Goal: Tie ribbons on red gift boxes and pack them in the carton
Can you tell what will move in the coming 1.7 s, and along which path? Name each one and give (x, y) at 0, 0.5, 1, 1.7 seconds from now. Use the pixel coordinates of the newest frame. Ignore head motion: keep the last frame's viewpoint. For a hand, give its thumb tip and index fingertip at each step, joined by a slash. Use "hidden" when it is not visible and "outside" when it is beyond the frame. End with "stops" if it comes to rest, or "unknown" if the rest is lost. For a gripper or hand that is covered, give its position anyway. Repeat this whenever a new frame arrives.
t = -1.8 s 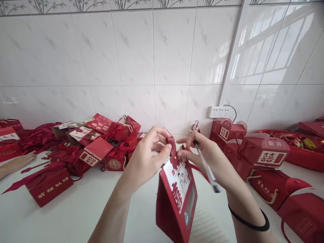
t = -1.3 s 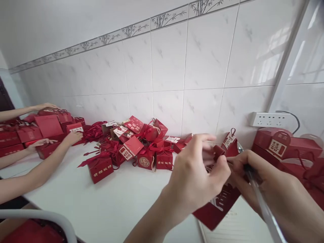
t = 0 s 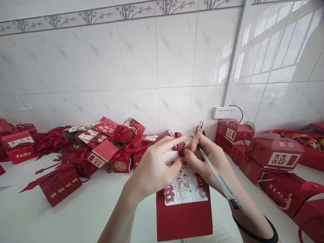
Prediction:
clear pen with black cap: (216, 173) (217, 176) (216, 180) (220, 184)
left hand: (179, 157)/(187, 138) (176, 156)/(187, 137) stops
right hand: (186, 151)/(195, 153) (188, 156)/(196, 155) stops

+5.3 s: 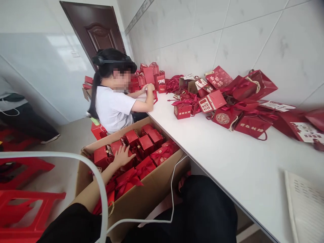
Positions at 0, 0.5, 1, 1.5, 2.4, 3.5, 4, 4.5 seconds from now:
red gift box with bride and groom picture: (118, 148) (112, 151) hidden hidden hidden hidden hidden hidden

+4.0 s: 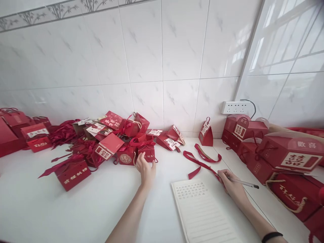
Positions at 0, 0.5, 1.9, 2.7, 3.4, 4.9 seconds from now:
red gift box with bride and groom picture: (168, 142) (168, 142) (155, 212) (155, 242) (156, 241) (122, 240)
clear pen with black cap: (242, 182) (240, 177) (172, 219) outside outside hidden
left hand: (152, 161)/(148, 152) (173, 155)/(176, 153) (141, 198)/(141, 196) (145, 223)/(155, 211) (146, 223)/(155, 209) outside
right hand: (216, 171)/(221, 179) (220, 169)/(222, 174) (147, 197)/(151, 191) (155, 236)/outside (160, 231)/outside unknown

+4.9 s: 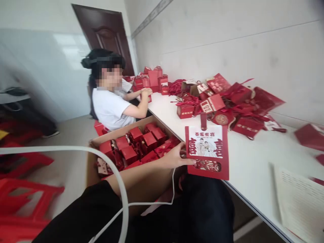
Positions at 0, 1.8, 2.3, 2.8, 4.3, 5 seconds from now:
red gift box with bride and groom picture: (207, 151) (100, 159) hidden hidden hidden hidden
left hand: (200, 164)/(197, 146) (100, 159)/(101, 161) unknown

